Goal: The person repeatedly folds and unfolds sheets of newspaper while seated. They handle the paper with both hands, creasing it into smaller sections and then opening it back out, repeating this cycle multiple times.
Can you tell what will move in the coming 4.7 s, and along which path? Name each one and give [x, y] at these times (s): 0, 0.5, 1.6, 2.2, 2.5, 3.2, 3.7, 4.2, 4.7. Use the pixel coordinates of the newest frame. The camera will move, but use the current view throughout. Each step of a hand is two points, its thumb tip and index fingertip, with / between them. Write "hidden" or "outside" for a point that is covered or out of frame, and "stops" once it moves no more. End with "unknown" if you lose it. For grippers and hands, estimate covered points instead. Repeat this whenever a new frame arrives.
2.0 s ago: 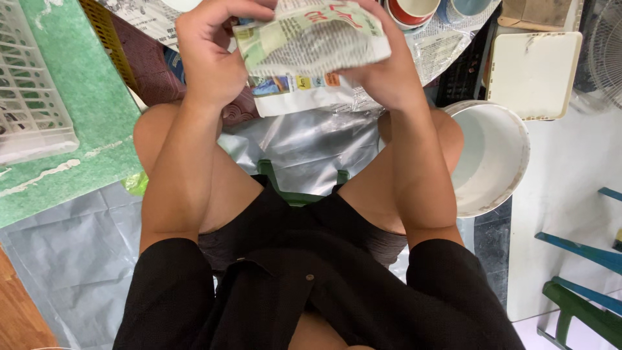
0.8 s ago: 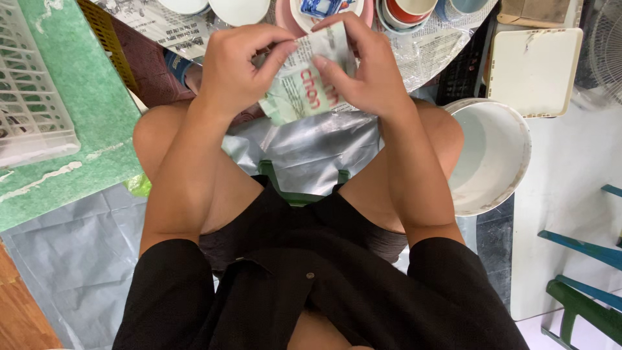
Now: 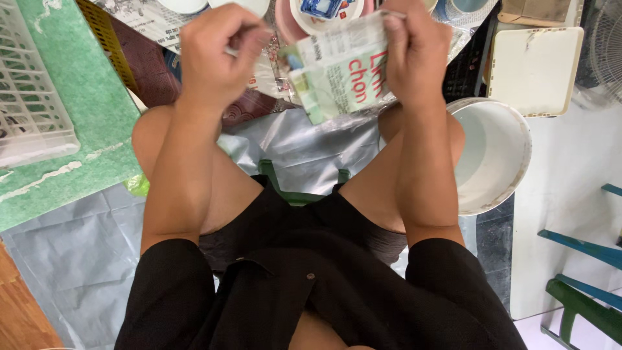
newspaper sheet with red headline on pale green: [340, 66] [331, 88] [311, 52] [313, 60] [304, 60] [317, 65] [311, 55] [312, 53] [297, 47]
left hand: [275, 35]/[262, 43] [317, 66]/[297, 67] [291, 51]/[291, 36] [263, 50]/[277, 61] [282, 50]/[290, 32] [302, 62]/[301, 49] [297, 48]/[294, 36] [281, 51]/[298, 43] [286, 32]/[285, 18]
right hand: [385, 15]/[381, 12] [353, 35]/[353, 27] [335, 50]/[334, 27] [335, 52]/[329, 19] [313, 57]/[319, 22] [329, 36]/[327, 29] [314, 52]/[319, 36] [315, 47]/[315, 27] [310, 32]/[310, 24]

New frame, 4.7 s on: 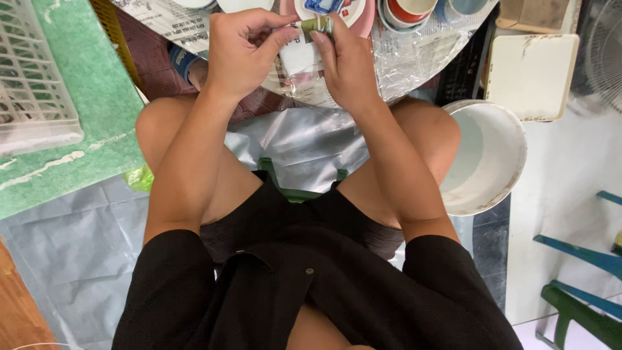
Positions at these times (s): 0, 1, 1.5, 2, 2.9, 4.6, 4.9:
newspaper sheet with red headline on pale green: [305, 44] hidden hidden hidden outside hidden hidden
left hand: [293, 31]/[293, 17] outside unknown
right hand: [317, 32]/[317, 24] [210, 146]/[184, 128] [189, 173]/[162, 153] [165, 192]/[132, 177] [168, 162]/[137, 121] outside outside

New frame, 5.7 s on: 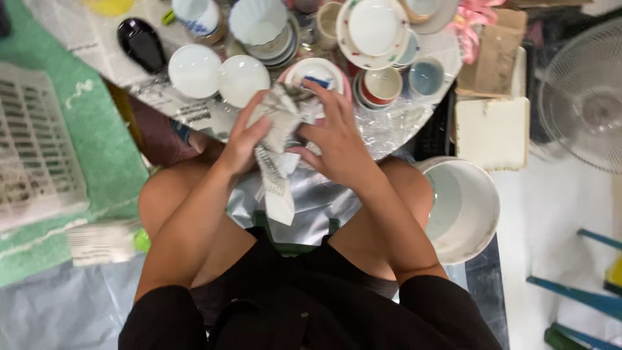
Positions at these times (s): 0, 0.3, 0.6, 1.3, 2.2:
newspaper sheet with photo of children: [282, 141] [262, 120] [246, 114] [265, 106] [216, 105]
cream ceramic cup: hidden [277, 123] [256, 89] [279, 97] [313, 76]
left hand: [266, 117]/[273, 88] [241, 99]/[265, 86] [215, 81]/[246, 68] [237, 87]/[265, 73] [174, 77]/[197, 60]
right hand: [293, 154]/[300, 133] [297, 146]/[305, 137] [317, 144]/[317, 135] [291, 139]/[281, 120] [317, 103]/[321, 91]

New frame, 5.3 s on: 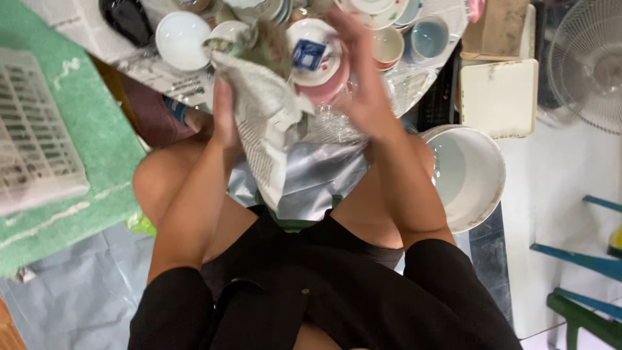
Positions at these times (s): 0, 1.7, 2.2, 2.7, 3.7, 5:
newspaper sheet with photo of children: [260, 112] [297, 90] [285, 103] [272, 118] [256, 121] [273, 108]
right hand: [331, 88]/[359, 25] [350, 50]/[349, 31] [338, 50]/[376, 14] [320, 57]/[316, 55] [331, 70]/[333, 26] [311, 76]/[327, 40]

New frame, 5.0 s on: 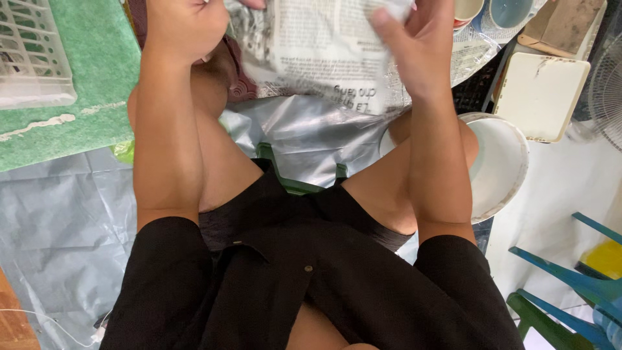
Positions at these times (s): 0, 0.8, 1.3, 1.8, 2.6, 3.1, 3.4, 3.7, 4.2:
newspaper sheet with photo of children: [321, 49] [320, 29] [300, 25] [327, 52] [336, 86] [357, 57] [324, 123] [340, 70] [368, 68]
right hand: [380, 17]/outside outside [374, 12]/outside [407, 14]/outside [374, 24]/[380, 21] outside/[459, 0] [359, 44]/[364, 43] [394, 18]/[391, 17] [441, 12]/[437, 16]

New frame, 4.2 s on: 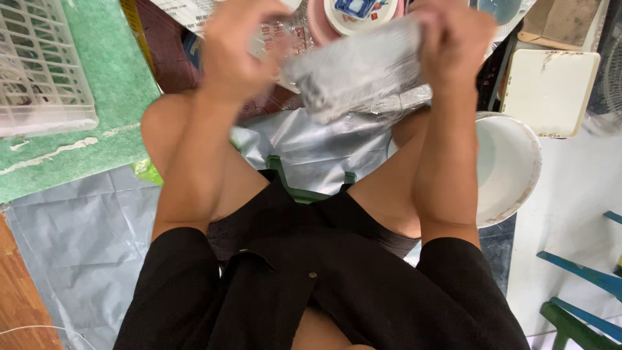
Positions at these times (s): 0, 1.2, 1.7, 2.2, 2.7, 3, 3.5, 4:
newspaper sheet with photo of children: [358, 70] [315, 52] [325, 49] [306, 67] [311, 67] [321, 65] [320, 41] [316, 55]
left hand: [293, 35]/[275, 28] [296, 28]/[289, 21] [266, 40]/[286, 39] [276, 61]/[288, 31] [294, 50]/[291, 39] [296, 51]/[295, 40] [296, 33]/[297, 19] [267, 32]/[290, 37]
right hand: [425, 10]/[421, 14] [345, 42]/[346, 10] [389, 9]/outside [336, 55]/[351, 6] [336, 38]/[337, 33] [340, 35]/[339, 23] [334, 39]/[336, 15] [358, 53]/[348, 63]

